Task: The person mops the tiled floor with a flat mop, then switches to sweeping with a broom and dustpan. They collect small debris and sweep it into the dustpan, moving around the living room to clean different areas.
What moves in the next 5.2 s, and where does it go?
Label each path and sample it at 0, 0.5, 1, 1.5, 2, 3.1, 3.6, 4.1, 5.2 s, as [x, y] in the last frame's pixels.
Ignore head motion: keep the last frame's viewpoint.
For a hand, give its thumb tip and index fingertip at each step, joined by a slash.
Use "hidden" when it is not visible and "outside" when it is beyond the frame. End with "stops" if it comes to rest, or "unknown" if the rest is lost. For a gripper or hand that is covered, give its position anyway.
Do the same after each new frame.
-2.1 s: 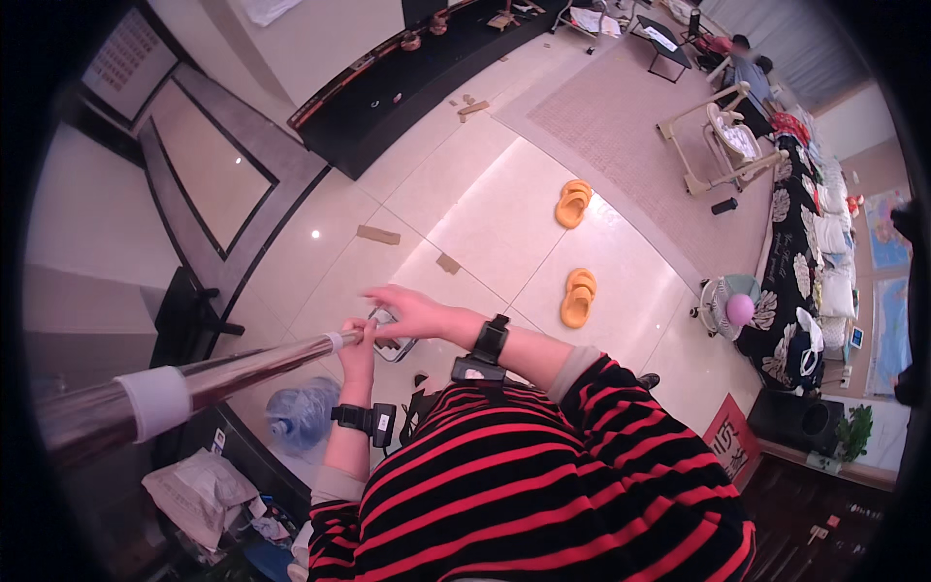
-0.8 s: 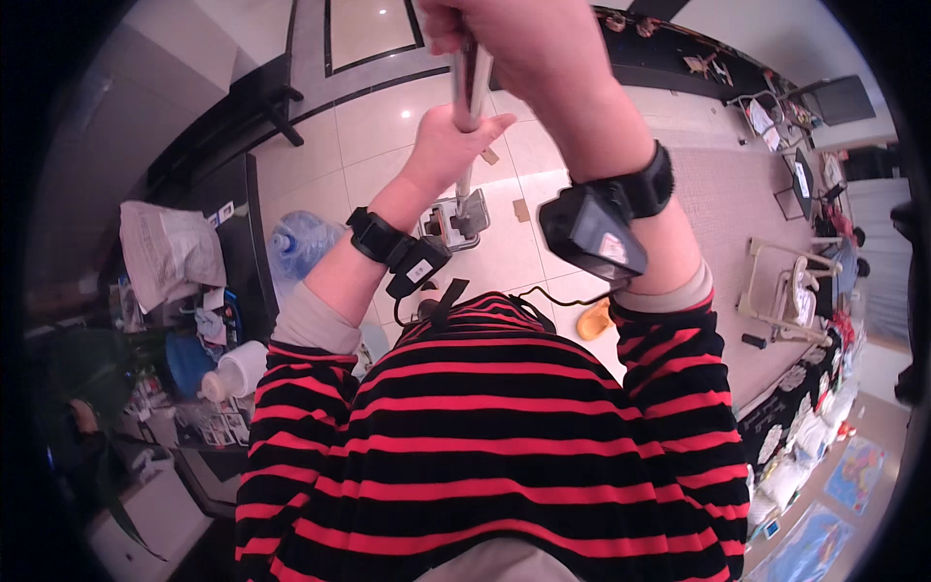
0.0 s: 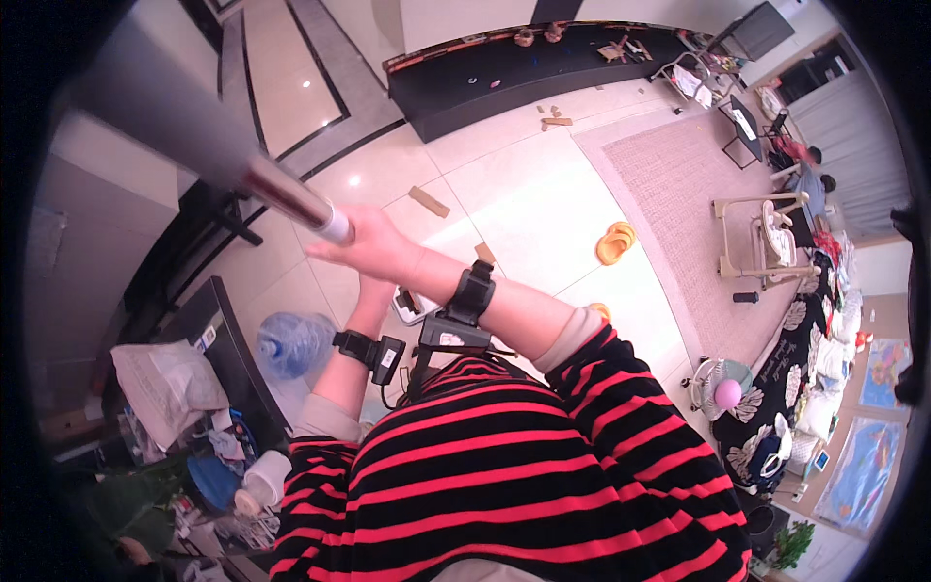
flat mop with metal pole: [342, 230] [370, 220] [452, 190] [452, 190] [452, 190] [452, 190] hidden hidden hidden
left hand: [379, 227]/[384, 221] [404, 248]/[404, 230] [390, 274]/[395, 285] [346, 265]/[374, 248] [395, 309]/[405, 306] outside outside outside outside
right hand: [308, 253]/[313, 227] [358, 255]/[365, 231] [457, 259]/[466, 252] [391, 255]/[390, 260] [383, 339]/[373, 344] [470, 552]/[466, 551] outside outside outside

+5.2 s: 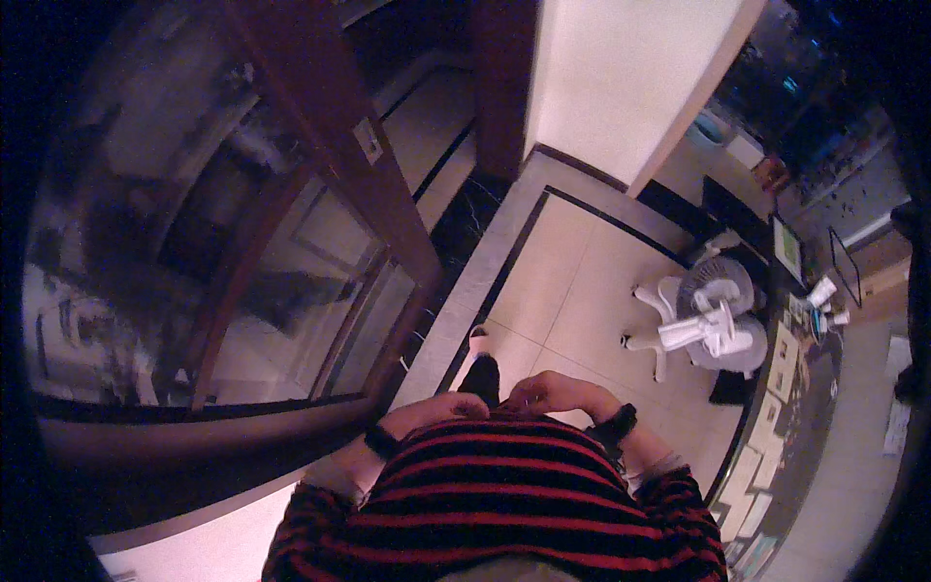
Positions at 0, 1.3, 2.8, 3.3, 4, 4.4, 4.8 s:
gray broom: hidden hidden [163, 303] [181, 244] [319, 100] [359, 107] [439, 141]
gray long-handled dustpan: hidden [293, 326] [293, 326] [224, 244] [313, 103] [352, 101] [413, 118]
left hand: [477, 426]/[485, 419] [399, 88]/[402, 91] [282, 179]/[284, 180] [296, 162]/[300, 164] [361, 105]/[364, 111] [361, 89]/[358, 100] [401, 95]/[407, 113]
right hand: [522, 411]/[512, 405] [428, 93]/[423, 95] [159, 309]/[159, 314] [167, 243]/[163, 250] [297, 112]/[302, 111] [353, 113]/[354, 108] [431, 145]/[430, 138]

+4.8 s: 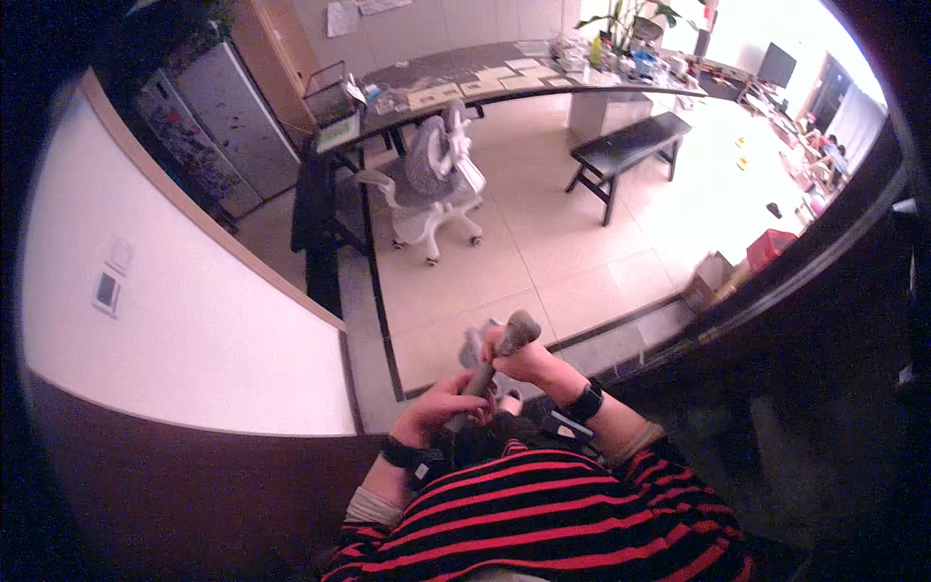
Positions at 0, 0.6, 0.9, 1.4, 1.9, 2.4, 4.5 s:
gray broom: [487, 349] [531, 181] [560, 132] [610, 116] [662, 97] [716, 101] [794, 164]
gray long-handled dustpan: [487, 390] [585, 279] [612, 251] [632, 229] [651, 203] [674, 192] [726, 193]
left hand: [483, 403]/[493, 387] [522, 222]/[517, 227] [542, 174]/[549, 171] [621, 159]/[628, 151] [672, 134]/[672, 131] [684, 108]/[690, 109] [756, 113]/[757, 116]
right hand: [495, 358]/[492, 358] [510, 192]/[512, 183] [547, 142]/[550, 132] [638, 117]/[623, 115] [671, 103]/[668, 102] [710, 109]/[713, 112] [791, 162]/[791, 163]

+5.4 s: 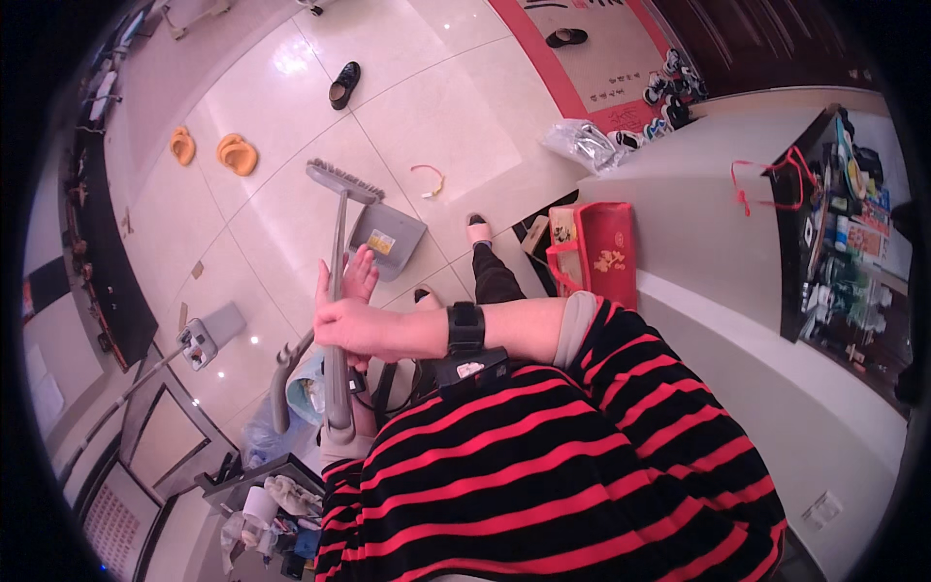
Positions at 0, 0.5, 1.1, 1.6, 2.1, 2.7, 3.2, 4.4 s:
gray broom: [339, 255] [353, 215] [367, 240] [366, 243] [382, 252] [429, 344] [467, 426] [400, 472]
pink and yellow cord with white tip: [435, 182] [435, 182] [436, 177] [427, 198] [473, 196] [572, 307] [598, 346] [560, 356]
left hand: [328, 273]/[349, 257] [323, 204]/[330, 208] [383, 240]/[388, 245] [390, 242]/[392, 250] [418, 261]/[412, 270] [454, 344]/[440, 351] [496, 428]/[475, 434] [437, 469]/[415, 480]
right hand: [323, 336]/[325, 342] [504, 264]/[488, 263] [435, 199]/[433, 198] [433, 186]/[432, 182] [519, 192]/[512, 184] [610, 323]/[610, 314] [655, 358]/[653, 349] [634, 358]/[621, 354]

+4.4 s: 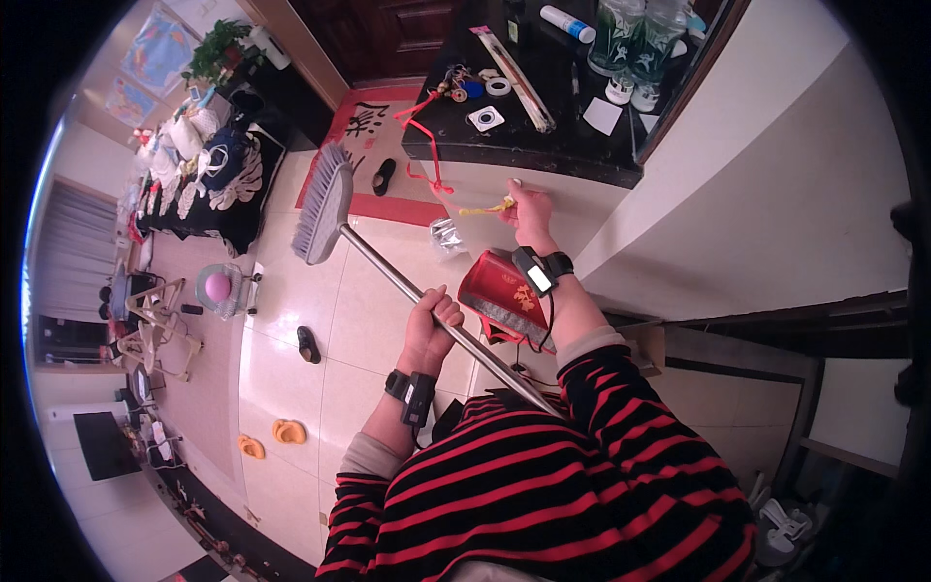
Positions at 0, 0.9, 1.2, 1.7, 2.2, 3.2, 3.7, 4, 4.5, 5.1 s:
gray broom: [417, 295] [400, 268] [369, 305] [367, 328] [380, 338] [394, 367] [450, 367] [405, 385] [350, 435] [249, 457]
gray long-handled dustpan: [403, 417] [403, 417] [403, 417] [403, 417] [403, 417] [403, 417] [403, 417] [405, 430] [364, 451] [313, 497]
pink and yellow cord with white tip: [479, 211] [522, 196] [523, 194] [522, 198] [530, 197] [528, 206] [528, 206] [528, 206] [528, 206] hidden
left hand: [440, 287]/[431, 303] [440, 262]/[431, 279] [408, 292]/[401, 311] [399, 315]/[393, 333] [412, 326]/[406, 343] [411, 342]/[417, 352] [340, 490]/[322, 498] [375, 516]/[372, 518] [342, 549]/[335, 546] [286, 556]/[286, 558]
right hand: [512, 184]/[513, 193] [545, 163]/[550, 178] [545, 162]/[555, 173] [545, 170]/[560, 176] [550, 174]/[555, 177] [468, 400]/[456, 385] [485, 374]/[485, 370] [442, 391]/[450, 390] [368, 437]/[373, 431] [257, 445]/[260, 444]

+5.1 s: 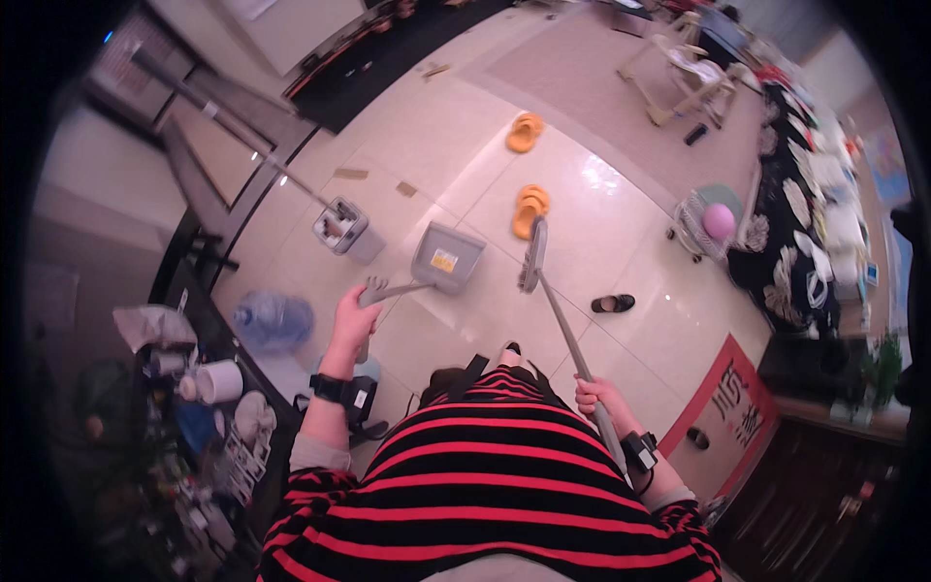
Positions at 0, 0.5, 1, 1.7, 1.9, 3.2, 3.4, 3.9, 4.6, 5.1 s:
gray broom: [564, 332] [466, 158] [445, 84] [478, 10] [481, 5] outside outside outside [459, 1] [443, 8]
gray long-handled dustpan: [445, 259] [417, 208] [404, 163] [420, 67] [419, 53] [427, 32] [427, 35] [424, 43] [415, 50] [416, 54]
long cardboard strip: [436, 70] [436, 70] [436, 70] [436, 70] [436, 70] [436, 70] [436, 70] [436, 70] [430, 85] [432, 92]
small cardboard scraps: hidden [427, 64] [427, 64] [427, 64] [427, 64] [427, 64] [427, 64] [427, 64] [413, 10] outside
small brown cardboard piece: hidden hidden hidden [463, 28] [463, 28] [463, 28] [463, 28] [446, 11] outside hidden
left hand: [377, 309]/[371, 288] [355, 223]/[347, 215] [350, 150]/[342, 149] [378, 27]/[371, 30] [379, 16]/[376, 17] outside outside outside/[385, 2] [392, 2]/[387, 7] [398, 5]/[391, 10]
right hand: [580, 383]/[579, 384] [506, 205]/[513, 204] [468, 107]/[473, 105] [488, 23]/[493, 23] [489, 17]/[493, 18] outside outside outside outside [475, 4]/[464, 8]

